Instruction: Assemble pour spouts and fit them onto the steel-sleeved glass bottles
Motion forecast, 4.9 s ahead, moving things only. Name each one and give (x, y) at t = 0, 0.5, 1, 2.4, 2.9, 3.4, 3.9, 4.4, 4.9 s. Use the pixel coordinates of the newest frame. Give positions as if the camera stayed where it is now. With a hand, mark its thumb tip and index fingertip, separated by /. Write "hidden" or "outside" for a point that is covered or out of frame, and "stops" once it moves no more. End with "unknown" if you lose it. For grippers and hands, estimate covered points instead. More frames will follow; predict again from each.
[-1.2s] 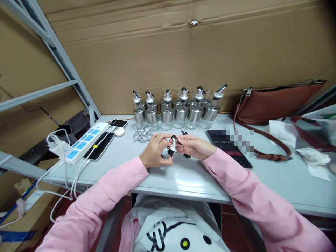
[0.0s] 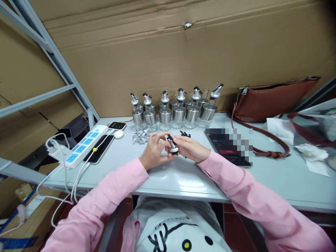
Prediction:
left hand: (176, 153)/(171, 147) (169, 142)/(169, 137) (168, 142)/(170, 138) (167, 143)/(171, 142) (168, 144)/(170, 142) (168, 144)/(170, 144) (168, 143)/(170, 144) (169, 145)/(171, 145) (170, 146)/(174, 142)
right hand: (174, 139)/(170, 145) (169, 143)/(171, 142) (168, 147)/(172, 141) (169, 147)/(174, 141) (170, 146)/(175, 142) (169, 146)/(175, 141) (170, 146)/(177, 142) (171, 147)/(178, 145) (170, 149)/(177, 145)

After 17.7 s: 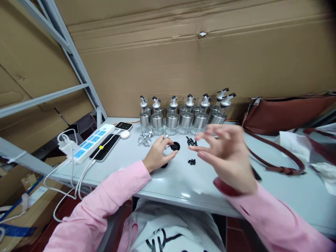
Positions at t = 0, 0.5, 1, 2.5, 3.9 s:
black round stopper: (175, 146) (174, 146) (176, 148) (176, 150) (164, 146)
left hand: (176, 151)/(173, 146) (175, 151)/(174, 146) (177, 154)/(175, 148) (179, 155)/(178, 150) (165, 145)/(165, 142)
right hand: (197, 151)/(208, 132) (188, 149)/(193, 133) (184, 151)/(188, 139) (176, 143)/(171, 143) (174, 161)/(174, 160)

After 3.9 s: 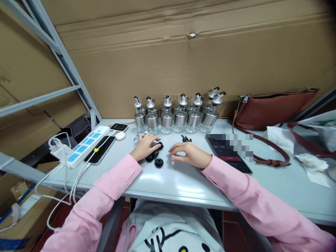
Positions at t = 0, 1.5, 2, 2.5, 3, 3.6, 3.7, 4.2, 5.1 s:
tiny black spout cap: hidden hidden hidden hidden (179, 154) (179, 140) (181, 140) (179, 140) (178, 142)
left hand: (161, 144)/(161, 142) (174, 158)/(175, 149) (173, 157)/(174, 149) (170, 155)/(172, 146) (170, 155)/(171, 145) (171, 156)/(172, 146) (171, 156)/(172, 146) (171, 157)/(174, 147) (171, 158)/(175, 149)
right hand: (170, 160)/(169, 159) (177, 141)/(176, 143) (179, 145)/(179, 149) (184, 162)/(183, 160) (181, 155)/(180, 155) (179, 143)/(177, 138) (179, 143)/(181, 139) (179, 143)/(181, 142) (179, 145)/(178, 143)

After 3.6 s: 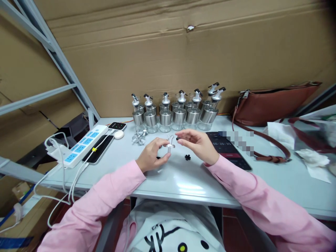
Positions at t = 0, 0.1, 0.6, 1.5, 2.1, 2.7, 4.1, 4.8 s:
silver spout body: (171, 143) (170, 144) (171, 146) (172, 147) (174, 146) (176, 148) (180, 140) (177, 145)
tiny black spout cap: (177, 138) (179, 138) (177, 138) (176, 140) (179, 140) (181, 141) (185, 132) (182, 139)
left hand: (169, 154)/(170, 144) (169, 154)/(170, 144) (169, 155)/(172, 145) (169, 156)/(173, 147) (171, 156)/(175, 146) (173, 157)/(177, 146) (164, 145)/(167, 145) (166, 146)/(167, 143)

